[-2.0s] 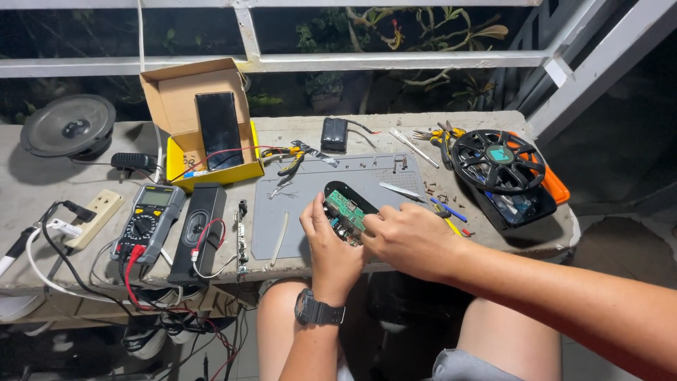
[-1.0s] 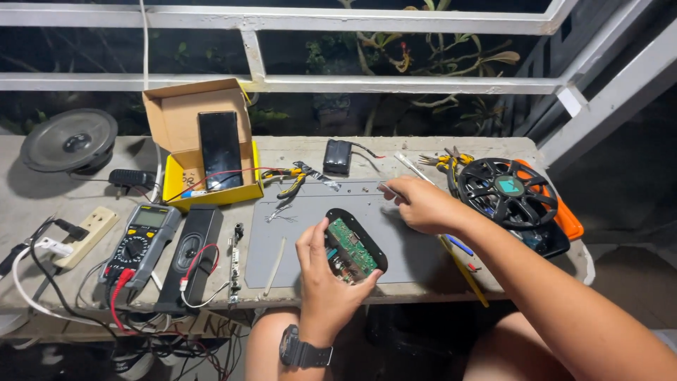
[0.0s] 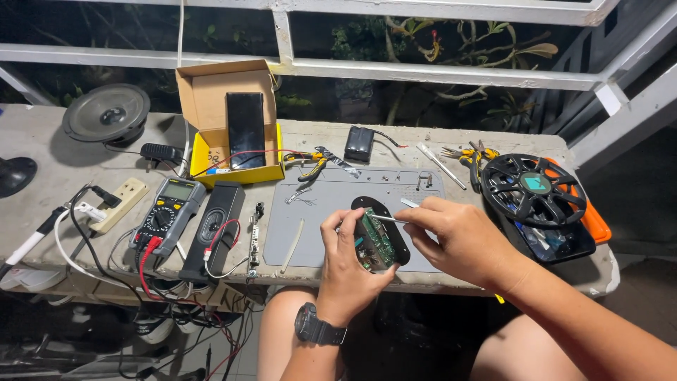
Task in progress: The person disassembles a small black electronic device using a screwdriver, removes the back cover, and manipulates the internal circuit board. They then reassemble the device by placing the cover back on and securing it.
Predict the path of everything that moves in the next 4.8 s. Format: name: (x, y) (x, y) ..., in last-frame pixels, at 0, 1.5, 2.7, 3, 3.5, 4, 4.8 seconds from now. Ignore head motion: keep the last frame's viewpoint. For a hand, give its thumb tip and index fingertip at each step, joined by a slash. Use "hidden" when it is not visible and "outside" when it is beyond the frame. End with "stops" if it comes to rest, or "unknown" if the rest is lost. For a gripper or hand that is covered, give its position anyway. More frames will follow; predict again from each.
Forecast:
black oval device with green circuit board: (378, 236) (413, 257) (408, 295) (403, 299) (387, 294) (378, 267) (373, 244)
screwdriver with black handle: (409, 222) (449, 244) (448, 278) (441, 278) (429, 266) (418, 245) (408, 214)
left hand: (394, 264)/(361, 209) (416, 285)/(409, 226) (402, 327)/(411, 261) (404, 327)/(405, 266) (389, 327)/(384, 259) (381, 298)/(375, 230) (373, 281)/(366, 208)
right hand: (409, 228)/(395, 218) (442, 241)/(429, 256) (455, 286)/(458, 288) (433, 275)/(454, 287) (409, 278)/(428, 273) (416, 251)/(429, 249) (404, 217)/(395, 209)

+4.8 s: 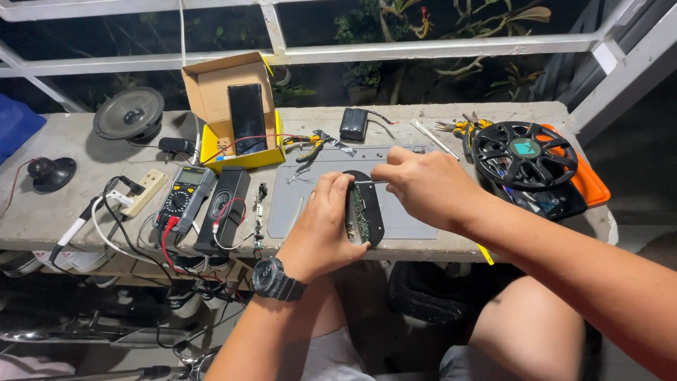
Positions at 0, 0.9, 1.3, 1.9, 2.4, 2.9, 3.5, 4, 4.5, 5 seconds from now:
black oval device with green circuit board: (363, 212) (371, 223) (374, 212) (347, 229) (346, 230) (349, 223) (346, 226) (351, 222) (365, 223) (369, 222)
screwdriver with black handle: (394, 182) (395, 193) (414, 180) (415, 176) (411, 200) (399, 213) (425, 203) (432, 198) stops
left hand: (365, 247)/(354, 179) (378, 254)/(361, 184) (385, 247)/(357, 179) (375, 246)/(316, 205) (374, 246)/(316, 207) (379, 237)/(314, 205) (373, 248)/(302, 206) (371, 239)/(319, 208) (382, 241)/(337, 209) (388, 232)/(355, 210)
right hand: (389, 185)/(381, 179) (368, 188)/(370, 187) (384, 170)/(386, 164) (394, 165)/(389, 167) (395, 201)/(382, 183) (387, 225)/(380, 211) (423, 206)/(420, 196) (387, 230)/(382, 222) (391, 235)/(387, 228) (396, 237)/(393, 236)

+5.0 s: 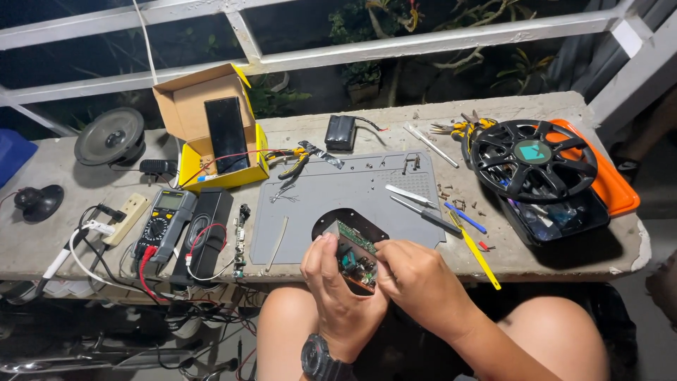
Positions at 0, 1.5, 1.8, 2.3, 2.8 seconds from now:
left hand: (373, 260)/(330, 241) (376, 275)/(321, 230) (377, 273)/(319, 226) (378, 275)/(319, 227) (371, 279)/(312, 231)
right hand: (385, 262)/(381, 261) (389, 262)/(377, 240) (384, 265)/(373, 246) (389, 265)/(374, 247) (373, 290)/(360, 279)

